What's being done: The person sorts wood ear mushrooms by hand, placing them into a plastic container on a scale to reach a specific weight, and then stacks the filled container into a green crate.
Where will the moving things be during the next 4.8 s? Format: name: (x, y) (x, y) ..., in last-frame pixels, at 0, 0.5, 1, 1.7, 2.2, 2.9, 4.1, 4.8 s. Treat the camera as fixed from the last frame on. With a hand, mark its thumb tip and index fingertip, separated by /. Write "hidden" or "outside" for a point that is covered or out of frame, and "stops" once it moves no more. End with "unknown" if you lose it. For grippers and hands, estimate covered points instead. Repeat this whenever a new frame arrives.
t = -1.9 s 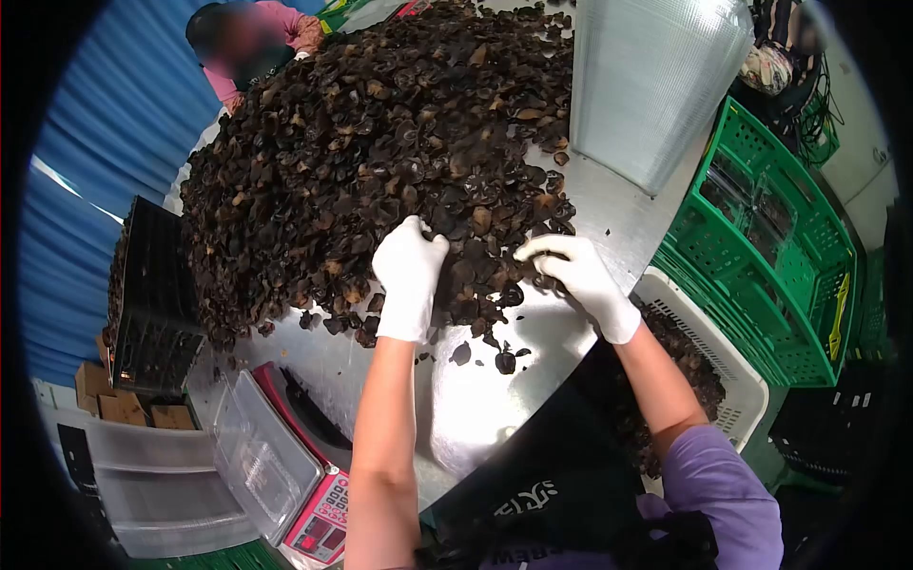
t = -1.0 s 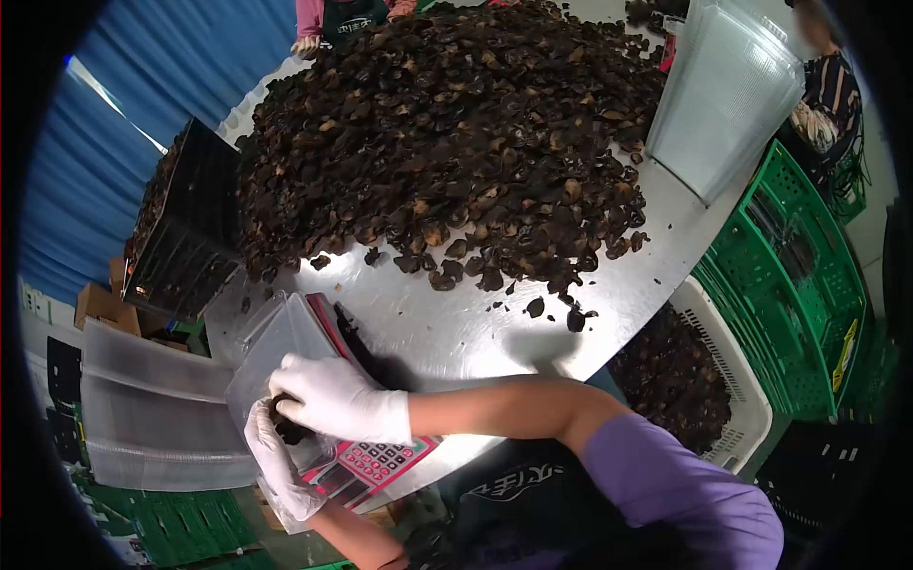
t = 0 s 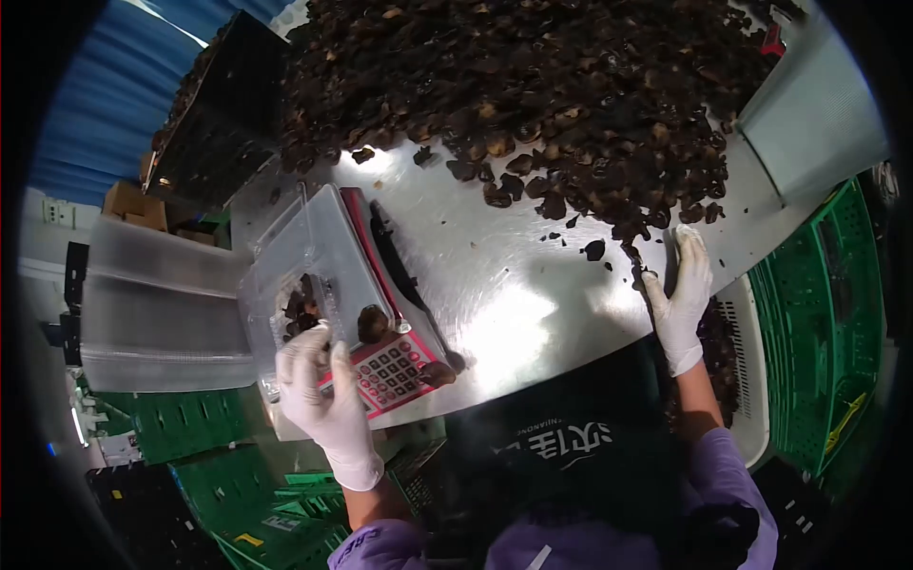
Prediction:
round brown wood ear mushroom: (372, 325) (301, 336) hidden hidden hidden hidden hidden hidden
left hand: (342, 351)/(327, 336) (307, 344)/(294, 322) (454, 388)/(443, 367) (547, 312)/(548, 292) (584, 249)/(581, 244) (579, 220)/(579, 199) (612, 182)/(588, 178) (694, 400)/(702, 357)
right hand: (643, 274)/(682, 232) (653, 270)/(677, 237) (658, 267)/(674, 237) (621, 290)/(646, 247) (730, 277)/(735, 270) (642, 231)/(646, 207) (693, 212)/(695, 212) (650, 193)/(651, 175)

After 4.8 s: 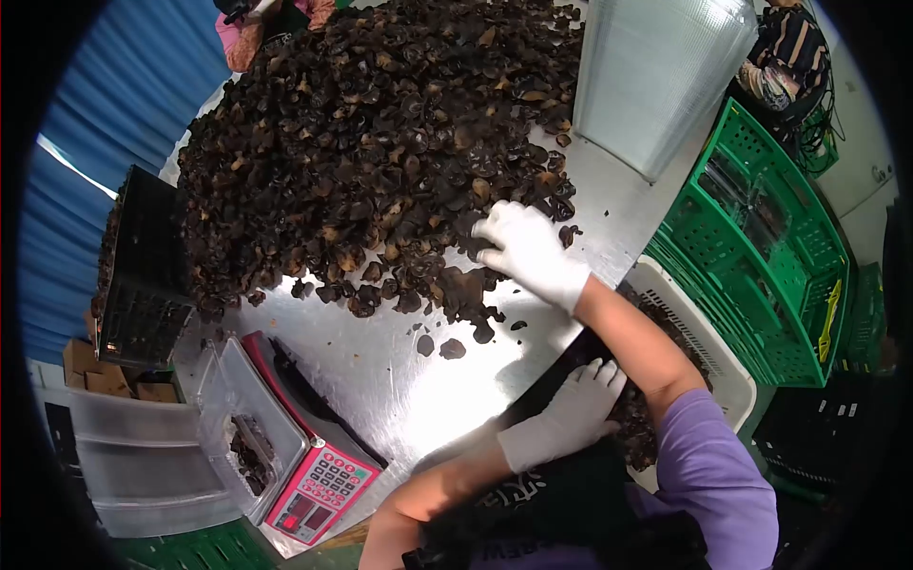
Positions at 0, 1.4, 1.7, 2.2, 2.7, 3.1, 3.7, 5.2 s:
left hand: (612, 418)/(606, 374) (472, 292)/(462, 262) (448, 286)/(444, 271) (483, 244)/(478, 231) (597, 367)/(609, 344) (510, 251)/(495, 240) (593, 354)/(598, 332) (519, 196)/(511, 191)
right hand: (485, 254)/(481, 236) (502, 233)/(504, 227) (539, 243)/(542, 240) (574, 240)/(572, 233) (612, 243)/(611, 234) (556, 243)/(552, 234) (588, 274)/(587, 258) (614, 179)/(602, 178)

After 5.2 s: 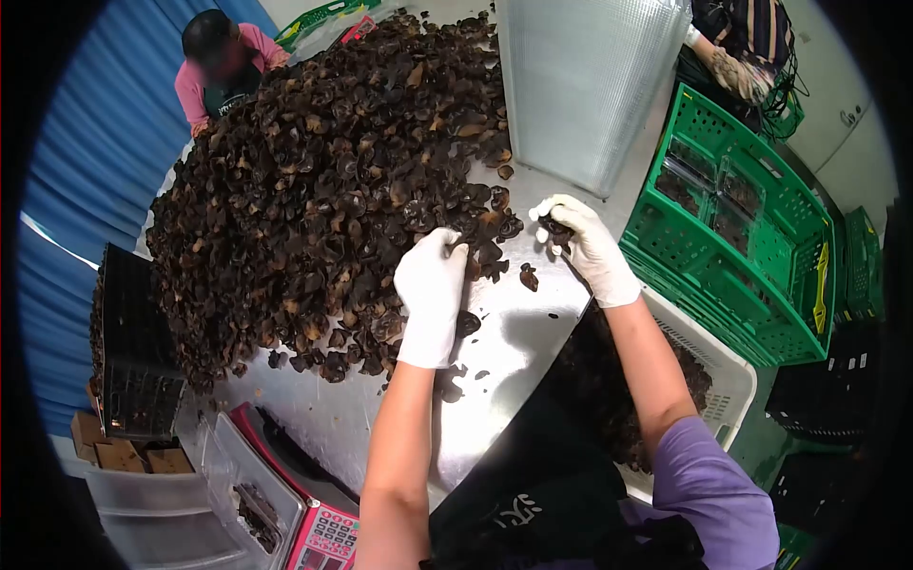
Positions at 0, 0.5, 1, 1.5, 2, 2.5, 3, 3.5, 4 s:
handful of wood ear mushrooms: (558, 231) (531, 228) (565, 251) (549, 297) (544, 315) (272, 450) (225, 532) hidden hidden
handful of wood ear mushrooms: (451, 248) (376, 306) (400, 236) (423, 219) (389, 231) (223, 544) (246, 542) hidden hidden
left hand: (460, 246)/(451, 242) (358, 270)/(374, 269) (413, 232)/(401, 224) (430, 226)/(420, 213) (403, 226)/(393, 224) (218, 536)/(212, 530) (215, 537)/(219, 523) (351, 521)/(338, 510) (398, 414)/(385, 412)
right hand: (553, 212)/(541, 213) (513, 239)/(520, 233) (536, 265)/(543, 256) (540, 280)/(532, 281) (544, 293)/(521, 288) (256, 433)/(255, 437) (204, 534)/(194, 507) (447, 397)/(434, 340) (422, 395)/(415, 381)

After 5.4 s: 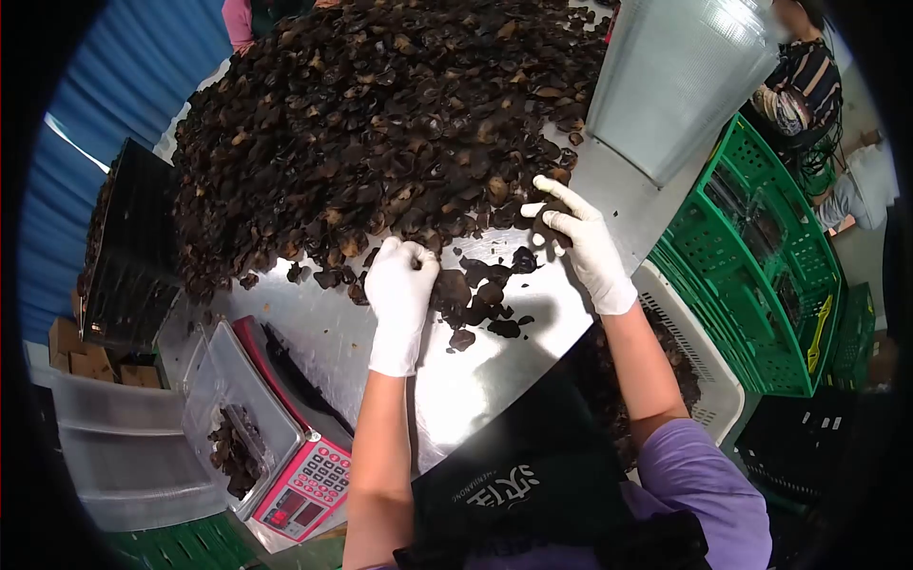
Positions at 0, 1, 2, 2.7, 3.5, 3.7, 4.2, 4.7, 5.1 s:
handful of wood ear mushrooms: (553, 225) (533, 156) (487, 200) (202, 450) (214, 459) (214, 459) hidden hidden hidden
handful of wood ear mushrooms: (417, 262) (375, 171) (177, 473) (205, 472) (205, 472) (205, 472) hidden hidden hidden
handful of wood ear mushrooms: hidden hidden hidden hidden hidden hidden (445, 293) (447, 291) (408, 284)
handful of wood ear mushrooms: hidden hidden hidden hidden hidden hidden hidden (479, 257) (530, 258)
left hand: (425, 258)/(419, 260) (382, 168)/(376, 170) (182, 456)/(176, 450) (216, 484)/(207, 478) (235, 502)/(230, 510) (418, 444)/(400, 430) (479, 402)/(479, 388) (449, 315)/(441, 298) (428, 275)/(420, 273)
right hand: (549, 217)/(536, 185) (538, 131)/(523, 124) (471, 195)/(479, 183) (208, 461)/(199, 449) (199, 453)/(189, 429) (248, 391)/(234, 368) (512, 330)/(521, 281) (473, 267)/(479, 245) (537, 245)/(530, 231)

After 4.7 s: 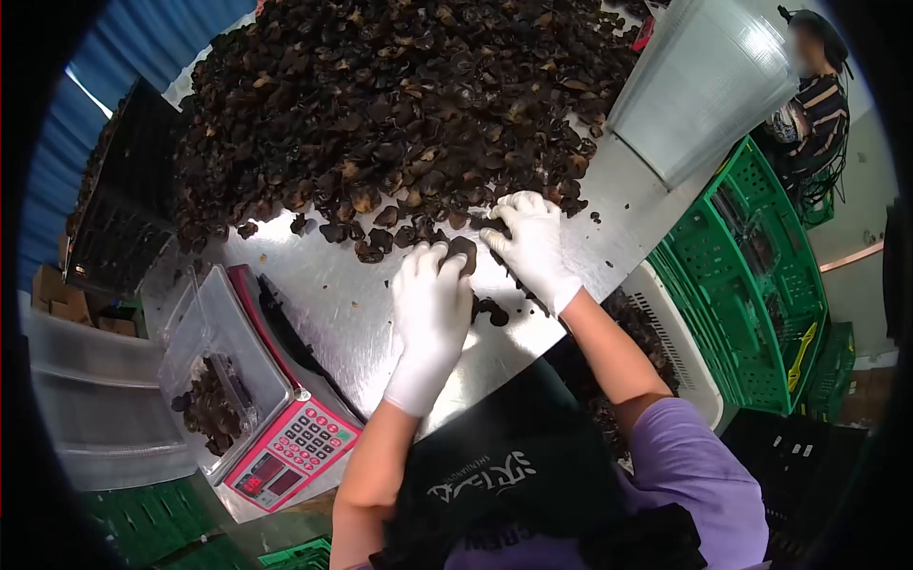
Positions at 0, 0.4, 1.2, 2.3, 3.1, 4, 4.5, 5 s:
handful of wood ear mushrooms: (461, 256) (424, 244) (455, 267) (395, 307) (182, 426) hidden hidden hidden
handful of wood ear mushrooms: (495, 228) (551, 232) (538, 203) (506, 218) (173, 423) hidden hidden hidden
left hand: (463, 280)/(457, 261) (448, 235)/(440, 232) (470, 267)/(463, 265) (411, 301)/(415, 281) (167, 437)/(163, 417) (171, 394)/(164, 372) (173, 442)/(164, 428) (385, 282)/(379, 276)
right hand: (488, 237)/(497, 215) (560, 220)/(553, 207) (537, 201)/(519, 162) (502, 221)/(502, 214) (175, 434)/(159, 410) (396, 260)/(383, 240) (361, 225)/(367, 203) (407, 208)/(396, 224)

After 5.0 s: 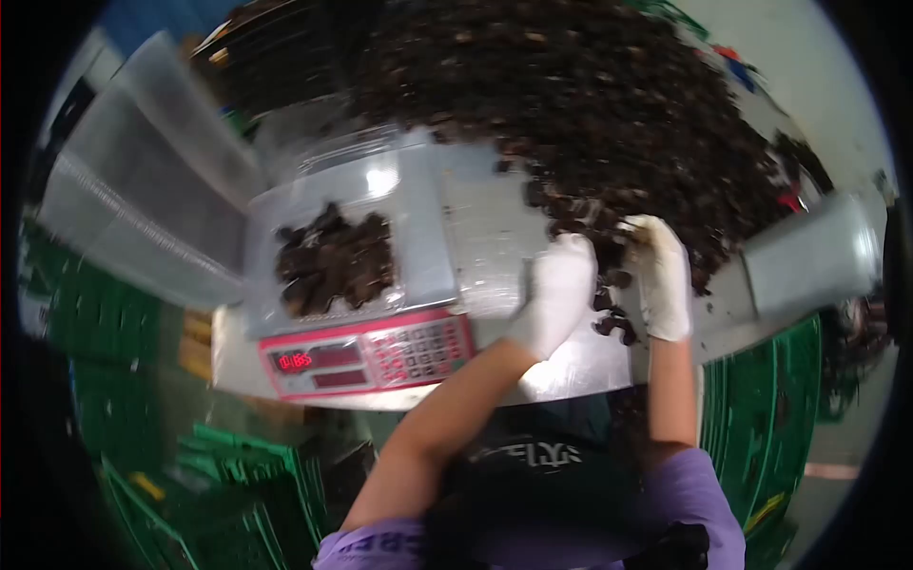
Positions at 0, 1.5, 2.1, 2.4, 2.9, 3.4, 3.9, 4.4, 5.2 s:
handful of wood ear mushrooms: hidden hidden hidden (623, 206) (615, 201) (603, 247) (561, 259) (394, 197) (358, 239)
left hand: (571, 261)/(569, 254) (233, 329)/(230, 311) (335, 242)/(340, 209) (297, 261)/(300, 220) (537, 358)/(553, 334) (595, 279)/(582, 211) (535, 283)/(526, 235) (320, 282)/(297, 258) (233, 208)/(241, 197)
right hand: (647, 222)/(632, 227) (607, 174)/(624, 144) (648, 221)/(645, 213) (623, 204)/(621, 194) (624, 182)/(614, 179) (595, 248)/(581, 234) (578, 237)/(529, 230) (369, 228)/(379, 183) (447, 299)/(430, 284)

